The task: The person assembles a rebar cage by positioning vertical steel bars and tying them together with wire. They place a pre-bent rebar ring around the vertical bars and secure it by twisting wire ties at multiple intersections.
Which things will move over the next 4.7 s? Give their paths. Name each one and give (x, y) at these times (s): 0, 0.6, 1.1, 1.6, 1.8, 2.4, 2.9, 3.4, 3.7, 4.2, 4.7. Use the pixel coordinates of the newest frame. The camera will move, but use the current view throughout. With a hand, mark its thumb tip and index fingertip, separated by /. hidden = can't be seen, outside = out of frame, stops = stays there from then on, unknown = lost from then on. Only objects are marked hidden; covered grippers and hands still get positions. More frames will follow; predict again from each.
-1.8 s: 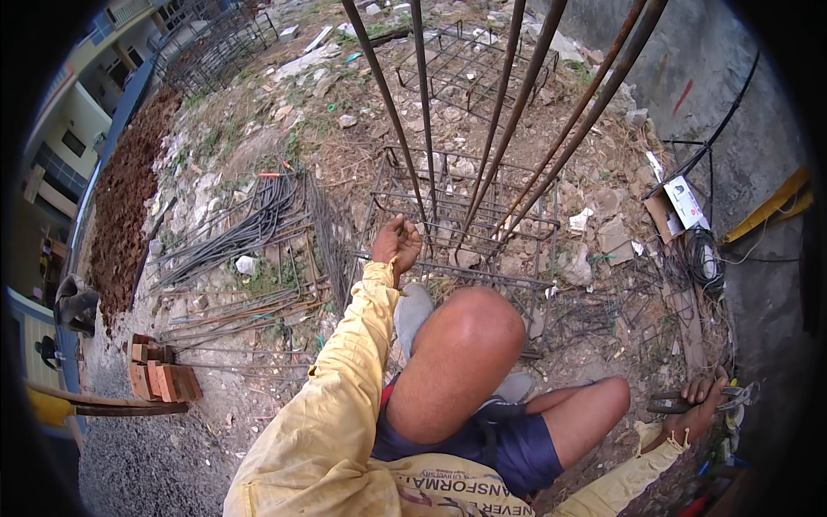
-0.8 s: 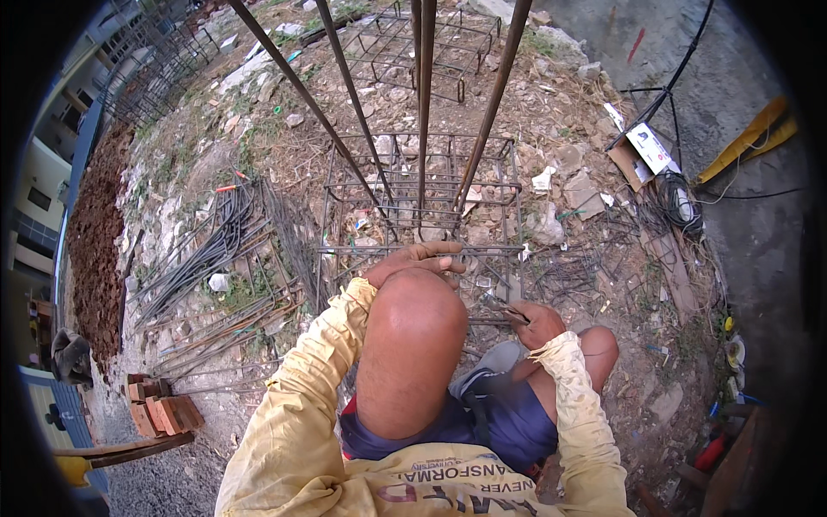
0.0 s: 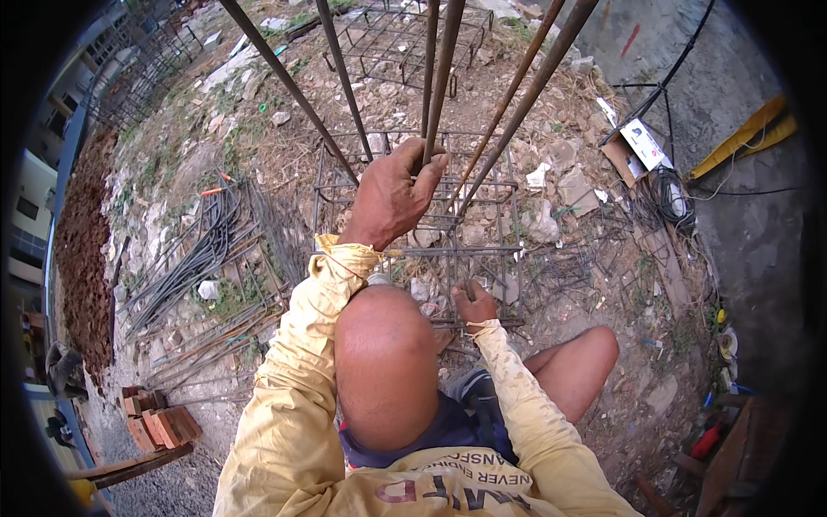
steel tying pliers: (465, 278) (465, 272) (461, 249) (460, 236) (451, 235) (462, 240) (438, 233) (439, 235) (439, 237) (434, 239) (431, 241)
long vertical steel bar: (438, 103) (419, 116) (440, 103) stops
thin tie wire: hidden hidden (404, 234) (418, 219) (419, 216) (420, 227) (413, 234) (417, 214) (414, 212) (410, 208) (409, 217)
left hand: (444, 162)/(436, 151) (432, 163)/(427, 159) (397, 230)/(402, 227) (406, 206)/(414, 204) (408, 204)/(415, 200) (403, 219)/(409, 220) (416, 243)/(416, 237) (427, 206)/(406, 211) (424, 194)/(419, 184) (407, 206)/(415, 197) (403, 217)/(402, 218)
right hand: (454, 290)/(459, 288) (456, 282)/(460, 278) (454, 259)/(457, 253) (449, 242)/(455, 236) (441, 241)/(446, 236) (447, 244)/(451, 242) (424, 229)/(427, 225) (424, 233)/(425, 230) (425, 239)/(426, 236) (420, 243)/(419, 240) (418, 243)/(419, 238)

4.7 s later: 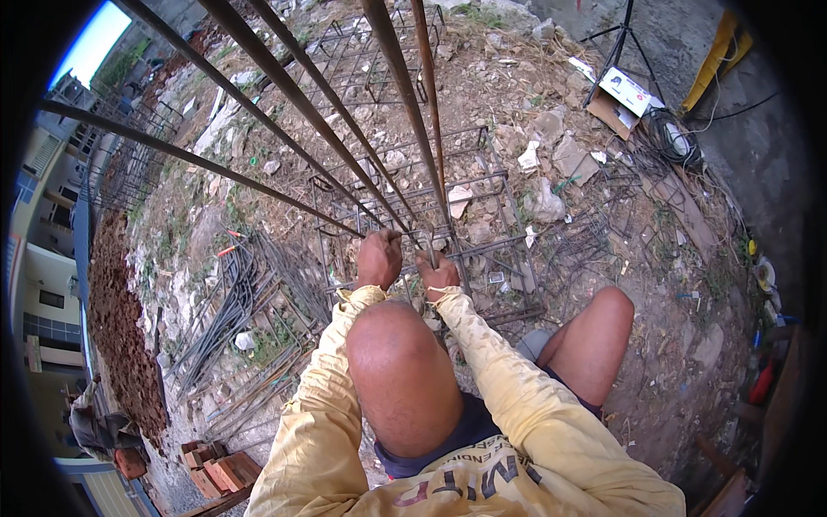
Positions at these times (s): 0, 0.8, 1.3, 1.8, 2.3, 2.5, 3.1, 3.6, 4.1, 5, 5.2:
steel tying pliers: (432, 253) (445, 287) (488, 295) (464, 307) (436, 268) (431, 269) (433, 273) (434, 292) (437, 283) (428, 285) (424, 287)
long vertical steel bar: (308, 110) (308, 110) (308, 110) (308, 110) (308, 110) (308, 110) (308, 110) (363, 179) (317, 214) (295, 203) (296, 196)
thin tie wire: (403, 237) (416, 247) (410, 240) (412, 244) (415, 242) (413, 242) (418, 249) (409, 242) (416, 245) (404, 246) (403, 244)
left hand: (396, 239)/(397, 239) (414, 239)/(414, 252) (409, 238)/(409, 243) (407, 244)/(413, 245) (412, 248)/(407, 240) (410, 251)/(407, 242) (416, 255)/(405, 245) (280, 20)/(325, 66) (142, 131)/(204, 162) (129, 147)/(178, 189) (138, 140)/(186, 184)
right hand: (418, 259)/(420, 254) (431, 285)/(426, 280) (497, 280)/(502, 275) (457, 304)/(461, 292) (429, 283)/(431, 253) (426, 284)/(428, 254) (416, 276)/(424, 265) (430, 275)/(424, 275) (426, 290)/(446, 273) (435, 276)/(434, 303) (425, 285)/(422, 304)

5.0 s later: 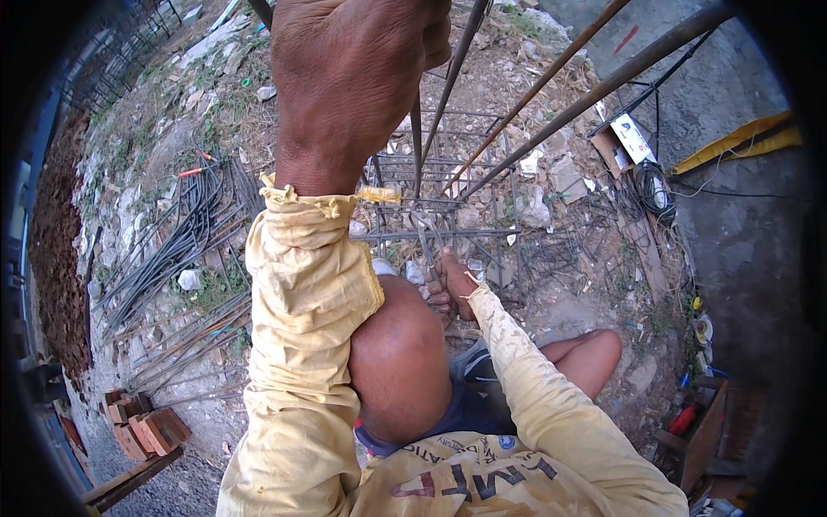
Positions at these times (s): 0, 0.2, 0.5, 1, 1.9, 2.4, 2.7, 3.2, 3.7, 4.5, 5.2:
long vertical steel bar: (416, 123) (443, 109) (464, 108) (462, 105) (455, 122) (450, 112) (453, 113) (470, 106) (487, 103) (521, 107) (529, 107)
left hand: outside/(424, 1) outside/(442, 7) outside outside/(463, 11) outside/(472, 14) outside/(472, 3) outside/(458, 18) outside/(468, 20) outside/(505, 3) outside/(540, 21) outside/(549, 23)
right hand: (444, 249)/(432, 275) (437, 256)/(424, 275) (434, 258)/(422, 257) (430, 259)/(418, 254) (426, 261)/(417, 258) (426, 273)/(436, 274) (431, 274)/(441, 275) (428, 270)/(438, 261) (437, 260)/(416, 272) (421, 268)/(407, 276) (442, 262)/(411, 272)

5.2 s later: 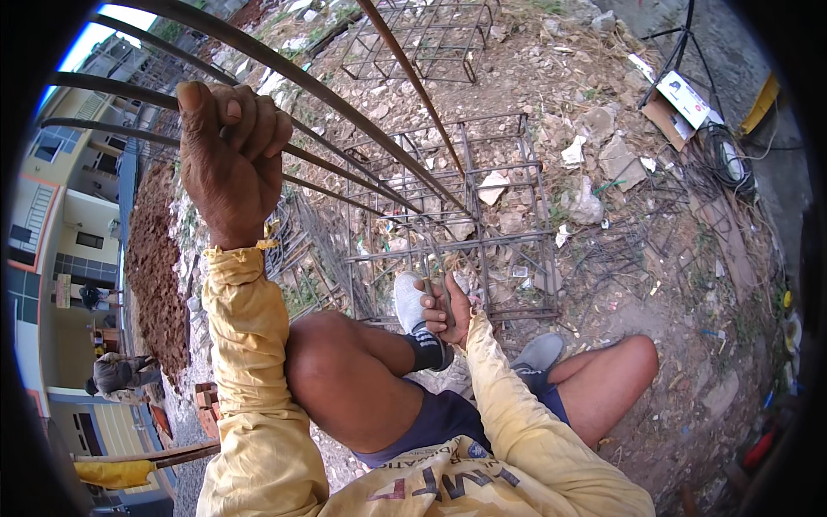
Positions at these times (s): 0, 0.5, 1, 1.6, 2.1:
steel tying pliers: (433, 274) (432, 272) (440, 280) (452, 314) (511, 266)
long vertical steel bar: (304, 155) (306, 152) (346, 135) stops
left hand: (177, 97)/(231, 118) (194, 97)/(247, 107) (359, 241)/(365, 244) (445, 277)/(440, 290) (404, 275)/(412, 290)
right hand: (446, 274)/(416, 285) (445, 271)/(421, 282) (437, 281)/(436, 286) (451, 293)/(454, 291) (541, 258)/(535, 229)

